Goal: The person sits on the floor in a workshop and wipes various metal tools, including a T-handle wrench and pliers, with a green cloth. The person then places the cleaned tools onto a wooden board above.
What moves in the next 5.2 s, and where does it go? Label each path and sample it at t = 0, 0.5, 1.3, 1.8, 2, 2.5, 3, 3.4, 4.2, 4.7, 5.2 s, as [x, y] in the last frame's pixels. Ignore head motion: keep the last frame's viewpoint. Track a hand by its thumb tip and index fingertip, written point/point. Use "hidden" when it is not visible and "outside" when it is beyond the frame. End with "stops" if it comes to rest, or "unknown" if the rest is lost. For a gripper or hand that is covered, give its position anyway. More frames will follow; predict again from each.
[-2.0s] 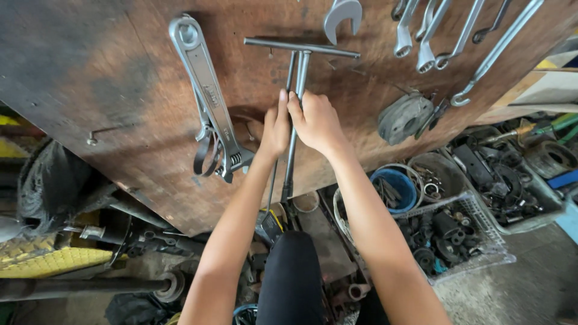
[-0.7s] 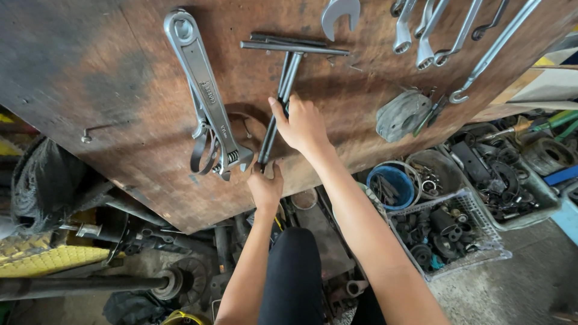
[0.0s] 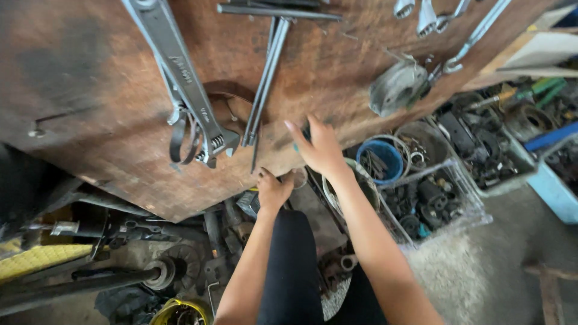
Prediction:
green cloth: [303, 137] [434, 195] [422, 82] hidden hidden hidden [458, 187] [458, 166] [407, 162] [428, 161] [440, 166]
bare metal pliers: [432, 77] [432, 77] [432, 77] [485, 81] [505, 79] [545, 136] [518, 184] [543, 183] [479, 156] [472, 147] [471, 148]
left hand: [294, 171]/[258, 167] [378, 132]/[354, 108] [409, 106]/[401, 94] [402, 98]/[393, 96] [416, 102]/[403, 97] [464, 151]/[455, 156] [451, 185]/[439, 193] [444, 183]/[439, 186] [413, 180]/[414, 179] [424, 177]/[424, 173] [435, 179]/[435, 178]
right hand: [289, 128]/[305, 120] [421, 187]/[424, 189] [417, 84]/[421, 73] [411, 92]/[412, 80] [422, 91]/[422, 80] [452, 153]/[448, 149] [463, 179]/[442, 181] [464, 169]/[458, 160] [417, 165]/[408, 155] [431, 160]/[425, 152] [439, 166]/[436, 156]

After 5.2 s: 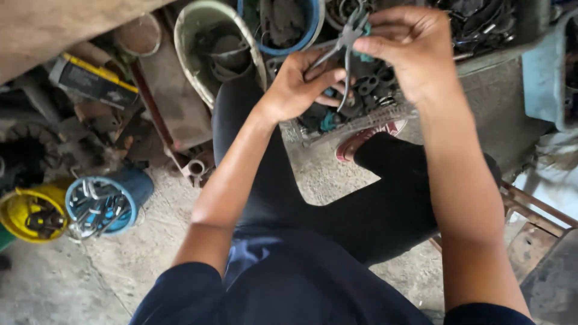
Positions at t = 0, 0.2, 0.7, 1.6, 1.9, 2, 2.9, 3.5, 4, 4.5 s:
green cloth: [364, 43] [345, 16] [362, 4] [351, 16] [346, 11] [350, 9] [336, 2] outside outside [342, 22]
bare metal pliers: [346, 42] [354, 38] [363, 31] [341, 39] [341, 45] [343, 45] [320, 31] [346, 20] [353, 6] [334, 21]
left hand: [341, 72]/[349, 68] [347, 70]/[355, 68] [357, 65]/[365, 67] [346, 53]/[353, 46] [349, 54]/[357, 50] [350, 56]/[357, 53] [333, 36]/[342, 34] [339, 25]/[336, 42] [348, 1]/outside outside
right hand: [360, 43]/[366, 18] [367, 43]/[364, 8] [376, 37]/[378, 1] [368, 44]/[358, 29] [369, 48]/[358, 30] [376, 40]/[364, 18] [354, 43]/[346, 31] [352, 34]/[359, 18] [356, 32]/[356, 6] [354, 39]/[358, 25]

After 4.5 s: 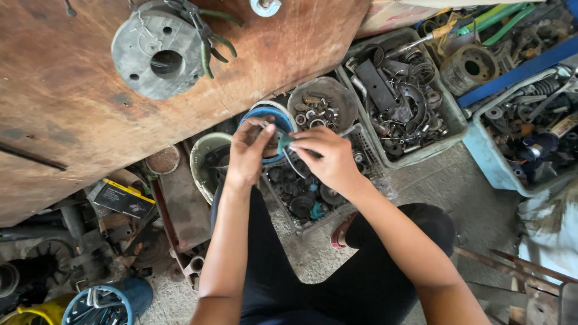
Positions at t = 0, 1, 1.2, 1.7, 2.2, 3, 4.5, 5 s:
green cloth: [284, 142] [294, 141] [301, 143] [299, 130] [294, 136] [296, 169] [327, 104] [321, 117]
bare metal pliers: [281, 142] [285, 145] [285, 146] [297, 129] [297, 133] [270, 137] [184, 48] [181, 57]
green-handled pliers: [208, 40] [208, 40] [208, 40] [208, 40] [208, 40] [208, 40] [312, 104] [287, 119]
left hand: [270, 128]/[269, 124] [276, 150]/[267, 144] [265, 149]/[258, 144] [270, 129]/[268, 135] [276, 132]/[273, 139] [244, 128]/[241, 130] [210, 29]/[201, 22] [219, 53]/[194, 31]
right hand: [294, 149]/[293, 142] [308, 145]/[300, 138] [309, 148]/[308, 140] [305, 147]/[304, 129] [305, 151]/[299, 138] [301, 170]/[294, 162] [316, 96]/[314, 88] [303, 113]/[303, 104]

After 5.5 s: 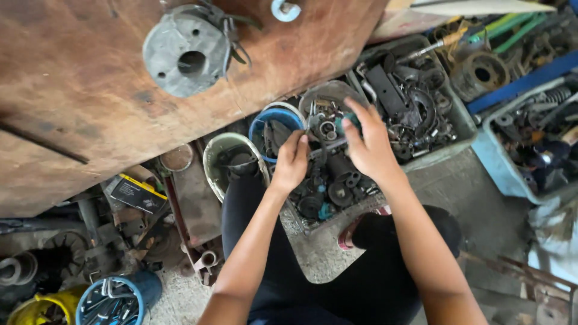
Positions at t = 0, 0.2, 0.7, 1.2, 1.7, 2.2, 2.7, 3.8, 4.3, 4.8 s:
green cloth: [348, 122] [345, 127] [294, 123] [306, 127] [316, 134] [312, 125] [308, 132] [314, 153] [355, 116] [344, 109]
green-handled pliers: [313, 131] [321, 137] [293, 142] [306, 143] [315, 149] [308, 142] [298, 133] [292, 117] [324, 117] [323, 110]
left hand: [307, 136]/[313, 136] [312, 145]/[322, 151] [291, 145]/[299, 140] [297, 151]/[303, 157] [304, 153]/[309, 165] [298, 145]/[303, 158] [291, 115]/[298, 128] [278, 89]/[289, 108] [304, 126]/[309, 125] [329, 129]/[330, 122]
right hand: [345, 123]/[346, 102] [340, 129]/[347, 105] [304, 161]/[292, 132] [312, 147]/[307, 127] [319, 146]/[311, 140] [312, 137]/[307, 128] [315, 141]/[311, 125] [312, 138]/[316, 159] [366, 100]/[353, 119] [352, 109]/[335, 93]

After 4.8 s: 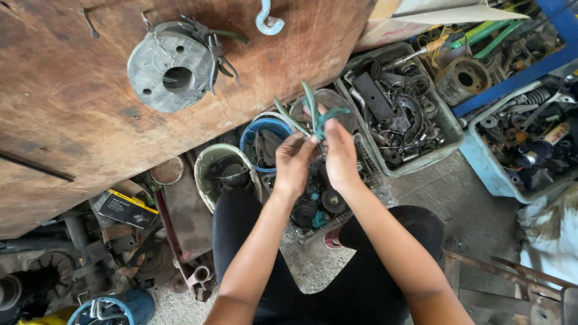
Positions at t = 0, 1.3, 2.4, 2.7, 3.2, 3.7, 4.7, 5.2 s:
green cloth: [325, 120] [335, 119] [312, 122] [306, 123] [299, 120] [296, 122] [230, 43] [268, 45]
bare metal pliers: [218, 57] [218, 57] [218, 57] [218, 57] [218, 57] [218, 57] [206, 83] [222, 96]
green-handled pliers: [305, 122] [310, 131] [218, 64] [219, 65] [224, 62] [220, 66] [208, 107] [205, 124]
green-handled pliers: [218, 33] [218, 33] [218, 33] [218, 33] [218, 33] [218, 33] [222, 43] [254, 52]
left hand: [313, 139]/[314, 133] [303, 149]/[308, 144] [226, 56]/[215, 44] [226, 58]/[204, 51] [230, 80]/[208, 76] [220, 75]/[210, 78] [211, 96]/[219, 94] [210, 115]/[222, 115]
right hand: [332, 120]/[317, 105] [346, 114]/[323, 120] [312, 124]/[300, 130] [309, 123]/[298, 130] [299, 121]/[292, 129] [295, 123]/[288, 132] [233, 51]/[232, 33] [251, 42]/[256, 46]

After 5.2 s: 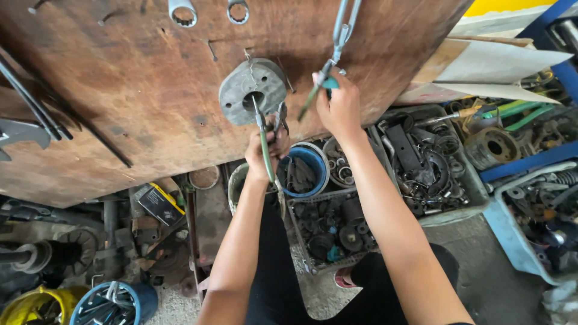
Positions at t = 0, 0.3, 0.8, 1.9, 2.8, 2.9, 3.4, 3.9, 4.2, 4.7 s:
green cloth: [330, 83] [339, 108] [316, 133] [304, 109] [365, 149] [362, 152] [338, 163] [335, 155] [338, 150] [334, 146]
bare metal pliers: [281, 119] [295, 114] [310, 111] hidden hidden hidden hidden hidden hidden hidden
green-handled pliers: [264, 140] [271, 126] [296, 111] [284, 92] [295, 91] stops
green-handled pliers: [317, 88] [329, 122] [310, 153] [298, 117] [347, 161] [341, 163] [334, 172] [330, 170] [336, 170] [334, 166]
left hand: [267, 133]/[276, 135] [276, 120]/[283, 118] [292, 114]/[288, 112] [280, 115]/[257, 103] [345, 172]/[343, 177] [347, 173]/[344, 180] [341, 174]/[345, 176] [339, 173]/[338, 179] [341, 177]/[341, 177] [343, 174]/[345, 178]
right hand: [316, 79]/[318, 82] [319, 98]/[317, 117] [295, 139]/[302, 143] [305, 119]/[299, 102] [352, 174]/[360, 132] [357, 175]/[367, 134] [348, 164]/[342, 152] [345, 159]/[341, 149] [346, 156]/[345, 147] [345, 154]/[342, 145]

